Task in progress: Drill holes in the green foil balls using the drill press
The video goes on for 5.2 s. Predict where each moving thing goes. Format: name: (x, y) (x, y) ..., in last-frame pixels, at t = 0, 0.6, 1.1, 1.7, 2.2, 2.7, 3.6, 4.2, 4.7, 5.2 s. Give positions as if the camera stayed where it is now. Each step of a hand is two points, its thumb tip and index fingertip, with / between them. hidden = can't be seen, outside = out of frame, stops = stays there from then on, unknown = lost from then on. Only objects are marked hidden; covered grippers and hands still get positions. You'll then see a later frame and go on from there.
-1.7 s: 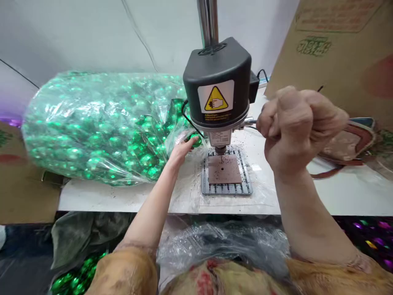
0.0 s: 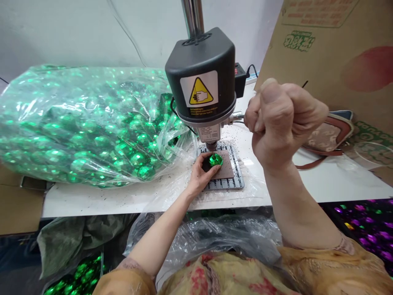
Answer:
green foil ball: (216, 161) (216, 161) (215, 161) (212, 169) hidden hidden hidden hidden hidden hidden
green foil ball: hidden hidden hidden hidden hidden hidden (208, 161) (213, 159) (216, 161) (215, 161)
left hand: (221, 165)/(213, 154) (220, 165)/(213, 154) (220, 165)/(213, 154) (221, 175)/(212, 165) (190, 160)/(198, 154) unknown
right hand: (265, 89)/(268, 128) (258, 122)/(271, 147) (252, 135)/(268, 155) (258, 71)/(269, 122) (264, 74)/(261, 122) (266, 77)/(264, 123) (266, 83)/(267, 126) (264, 85)/(271, 126) (263, 103)/(270, 137) (258, 125)/(266, 150)

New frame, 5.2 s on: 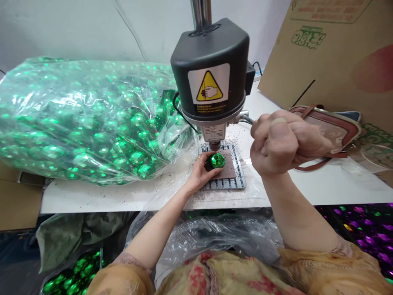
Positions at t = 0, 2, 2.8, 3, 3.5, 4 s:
drill press feed lever: (251, 122) (255, 114) (255, 116) (256, 115) (256, 115) (253, 119)
green foil ball: hidden hidden (207, 152) (212, 155) (216, 159) (218, 161)
right hand: (270, 125)/(275, 151) (285, 62)/(277, 116) (288, 69)/(280, 123) (288, 70)/(281, 122) (291, 70)/(285, 122) (284, 93)/(282, 137)

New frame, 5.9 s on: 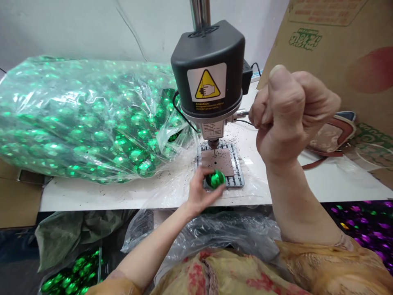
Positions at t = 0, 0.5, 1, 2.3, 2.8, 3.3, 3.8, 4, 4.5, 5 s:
drill press feed lever: (249, 113) (248, 114) (249, 113) (251, 115) (248, 117) (247, 120) (248, 124) (247, 125) (248, 104) (246, 106)
green foil ball: hidden hidden hidden (214, 157) (217, 159) (216, 159) (217, 159) (216, 159) (215, 160) (218, 222)
left hand: (224, 186)/(216, 175) (204, 186)/(210, 183) unknown
right hand: (271, 69)/(275, 119) (279, 77)/(269, 128) (276, 82)/(272, 126) (276, 89)/(274, 129) (274, 101)/(273, 137) (268, 120)/(274, 146) (256, 136)/(272, 156) (253, 143)/(267, 161) (266, 18)/(270, 77) (270, 13)/(269, 79)

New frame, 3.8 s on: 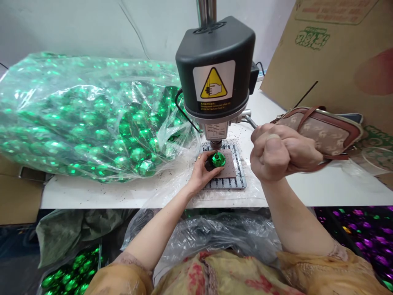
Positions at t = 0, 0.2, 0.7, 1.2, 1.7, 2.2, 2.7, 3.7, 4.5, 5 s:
drill press feed lever: (254, 125) (252, 126) (255, 104) (253, 106) (253, 104) (253, 105) (257, 105) (255, 105) (270, 102) (264, 103)
green foil ball: (219, 160) (218, 159) (216, 160) (218, 224) hidden hidden hidden hidden hidden hidden
green foil ball: hidden hidden hidden hidden hidden hidden hidden (209, 153) (221, 159) (213, 156)
left hand: (223, 167)/(216, 153) (223, 167)/(216, 153) (222, 166)/(214, 153) (222, 239)/(232, 230) (176, 138)/(177, 136) unknown
right hand: (263, 137)/(278, 159) (258, 145)/(273, 164) (279, 10)/(281, 75) (285, 5)/(280, 77) outside/(275, 80) outside/(275, 81) outside/(276, 80) outside/(282, 76) (290, 4)/(273, 75) unknown

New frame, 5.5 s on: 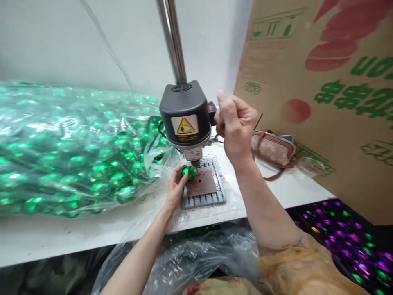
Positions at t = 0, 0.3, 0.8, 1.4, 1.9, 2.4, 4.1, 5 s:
drill press feed lever: (217, 136) (217, 136) (216, 136) (216, 141) (217, 145) (218, 147) (215, 137) (216, 137)
green foil ball: (189, 173) (194, 174) (200, 177) (201, 177) (201, 178) (201, 178) hidden hidden
left hand: (188, 172)/(185, 165) (194, 177)/(192, 166) (205, 185)/(198, 170) stops
right hand: (219, 92)/(224, 121) (220, 92)/(228, 123) (219, 92)/(226, 123) (225, 119)/(233, 149) (228, 147)/(236, 164) (225, 161)/(238, 172) (218, 93)/(223, 123) (216, 91)/(225, 122)

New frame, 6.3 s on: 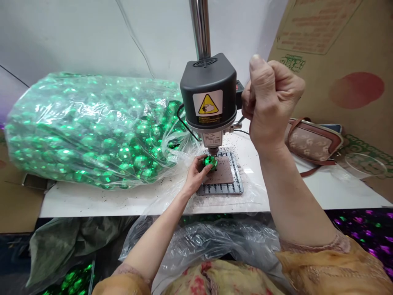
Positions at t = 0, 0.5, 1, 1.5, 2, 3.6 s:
drill press feed lever: (243, 119) (242, 118) (241, 130) (240, 132) (239, 129) (242, 126)
left hand: (212, 164)/(207, 156) (221, 172)/(214, 159) (221, 173)/(214, 159) (221, 173)/(214, 160) (221, 171)/(214, 159) (185, 148)/(187, 141)
right hand: (257, 57)/(257, 101) (253, 60)/(258, 101) (258, 124)/(266, 151) (250, 140)/(267, 158) (253, 114)/(265, 144) (258, 98)/(257, 131)

